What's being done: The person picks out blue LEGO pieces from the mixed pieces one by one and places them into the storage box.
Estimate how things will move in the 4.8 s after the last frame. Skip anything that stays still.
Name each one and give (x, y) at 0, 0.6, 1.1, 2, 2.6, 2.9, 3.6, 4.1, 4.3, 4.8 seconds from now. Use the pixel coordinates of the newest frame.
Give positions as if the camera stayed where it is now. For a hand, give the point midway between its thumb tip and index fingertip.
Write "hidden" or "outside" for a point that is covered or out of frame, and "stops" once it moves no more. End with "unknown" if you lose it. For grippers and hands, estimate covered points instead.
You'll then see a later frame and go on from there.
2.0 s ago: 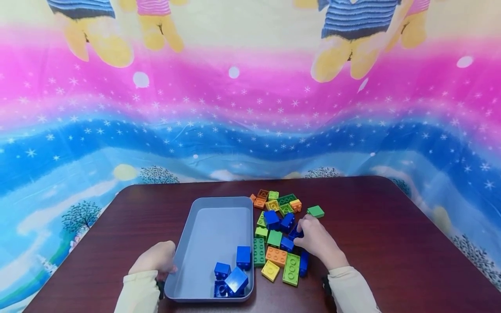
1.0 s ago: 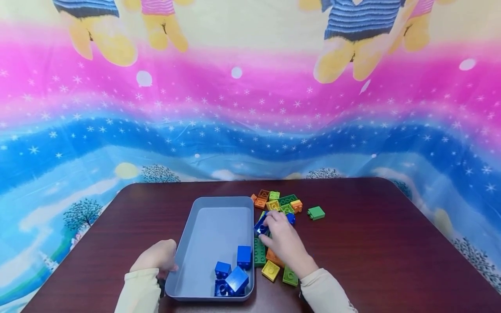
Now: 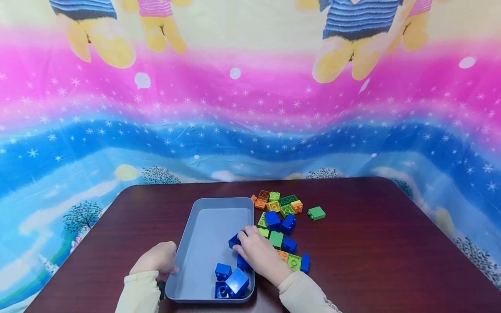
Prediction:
blue rectangular LEGO brick: (236, 241) (233, 259) (234, 258) (239, 256) stops
right hand: (237, 245) (235, 254) (234, 251) (268, 230) (289, 226) (288, 229) (292, 237) (293, 232) (292, 227) (281, 222)

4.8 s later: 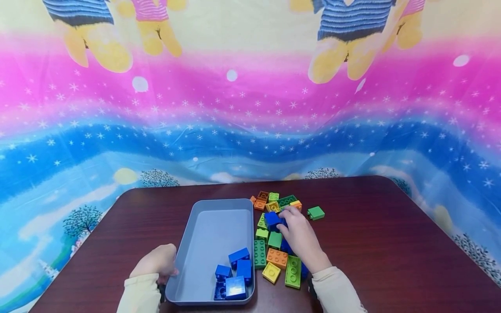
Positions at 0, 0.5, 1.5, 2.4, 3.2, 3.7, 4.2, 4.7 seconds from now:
blue studded LEGO brick: (283, 222) (261, 229) (241, 246) (240, 246) (239, 251) stops
right hand: (280, 222) (258, 235) (238, 258) (235, 257) (268, 227) (285, 219) (287, 222) (280, 226)

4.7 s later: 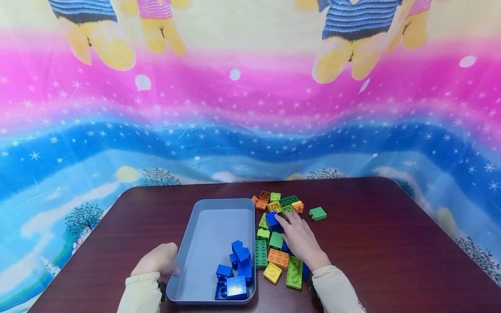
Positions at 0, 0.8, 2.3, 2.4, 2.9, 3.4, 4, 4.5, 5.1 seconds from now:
large blue square LEGO brick: (273, 220) (283, 227) (214, 278) (211, 283) (212, 287) stops
right hand: (282, 226) (282, 230) (214, 288) (211, 293) (213, 297) (212, 291) (237, 257) (280, 241) (288, 245)

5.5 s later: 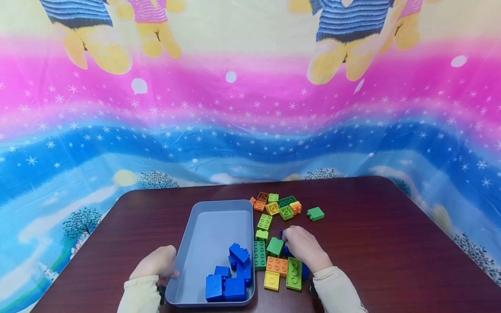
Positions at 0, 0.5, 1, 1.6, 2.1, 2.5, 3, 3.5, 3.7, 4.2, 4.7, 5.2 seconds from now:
blue square LEGO brick: (287, 250) (287, 250) (287, 250) (288, 245) (275, 237) (248, 247) (224, 266) (226, 266) (227, 266) stops
right hand: (289, 247) (290, 249) (290, 244) (288, 247) (276, 238) (247, 250) (224, 277) (228, 282) (230, 278) (262, 262) (311, 249) (307, 274)

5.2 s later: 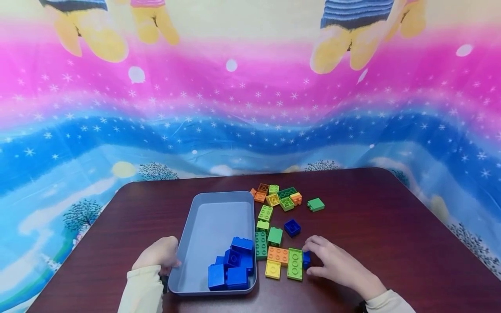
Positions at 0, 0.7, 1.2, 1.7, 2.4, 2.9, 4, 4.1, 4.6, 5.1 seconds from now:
blue LEGO brick: (307, 259) (307, 255) (297, 236) (268, 216) (243, 228) (248, 234) stops
right hand: (307, 265) (307, 259) (298, 238) (269, 224) (243, 235) (248, 235) (285, 230) (285, 231) (291, 234) (289, 233)

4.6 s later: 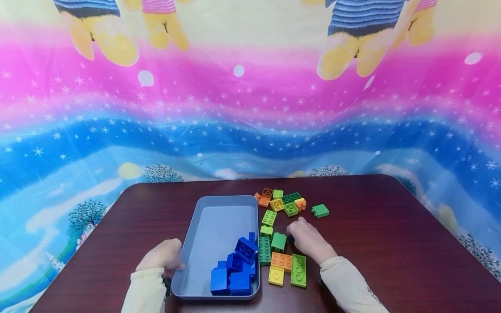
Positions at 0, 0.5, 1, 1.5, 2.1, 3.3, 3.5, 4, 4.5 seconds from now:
dark blue square LEGO brick: (291, 236) (294, 236) (297, 236) (296, 235) (287, 225) (256, 218) (252, 220) (245, 221) (243, 228)
right hand: (295, 239) (293, 239) (299, 239) (299, 236) (289, 224) (258, 220) (252, 223) (243, 224) (244, 231)

